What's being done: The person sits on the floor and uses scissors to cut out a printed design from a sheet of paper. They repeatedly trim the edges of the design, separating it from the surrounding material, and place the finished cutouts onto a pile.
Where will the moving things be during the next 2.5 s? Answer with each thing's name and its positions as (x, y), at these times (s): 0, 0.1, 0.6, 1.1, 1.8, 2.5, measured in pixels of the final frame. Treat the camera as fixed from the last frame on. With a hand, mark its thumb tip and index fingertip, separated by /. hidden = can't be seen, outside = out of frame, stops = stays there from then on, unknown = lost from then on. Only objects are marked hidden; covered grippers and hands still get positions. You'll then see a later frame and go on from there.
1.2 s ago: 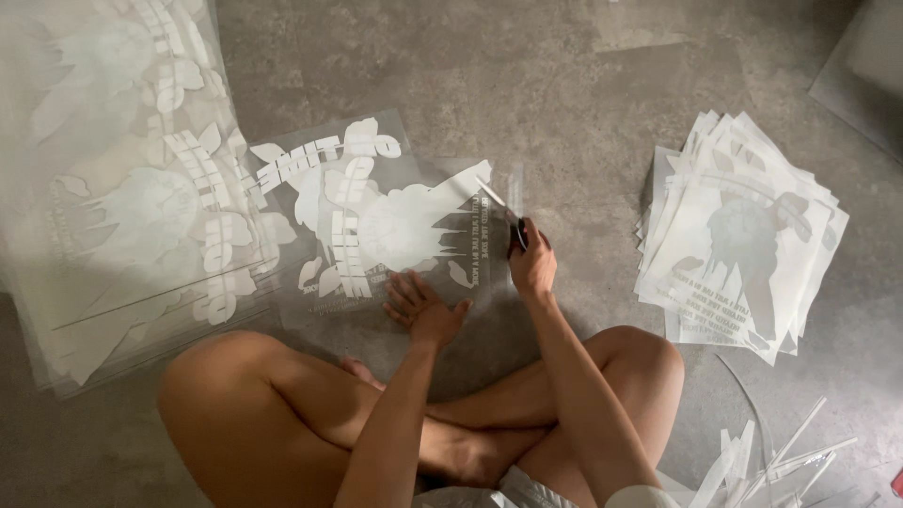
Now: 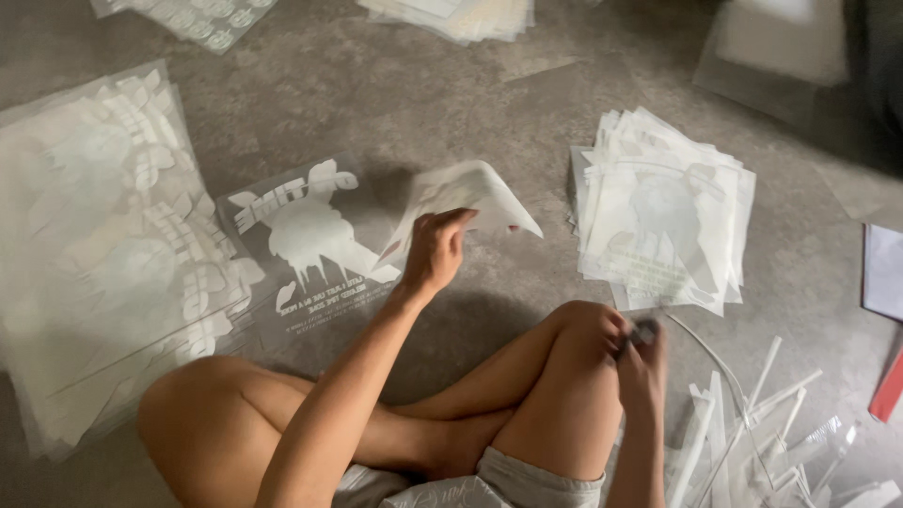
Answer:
black-handled scissors: (642, 333) (630, 273) (706, 265) (772, 257) (740, 258) (469, 310)
printed transfer sheet: (463, 200) (507, 214) (672, 249) (716, 186) (678, 238) (678, 238)
printed transfer sheet: (310, 243) (310, 243) (310, 243) (310, 243) (312, 247) (387, 192)
left hand: (462, 232)/(482, 211) (500, 233)/(528, 218) (742, 198)/(765, 219) (661, 177)/(679, 175) (392, 262)/(375, 241) (396, 303)/(379, 278)
right hand: (631, 329)/(639, 320) (627, 279)/(612, 282) (666, 244)/(650, 251) (721, 245)/(742, 257) (707, 264)/(730, 267) (460, 334)/(470, 318)

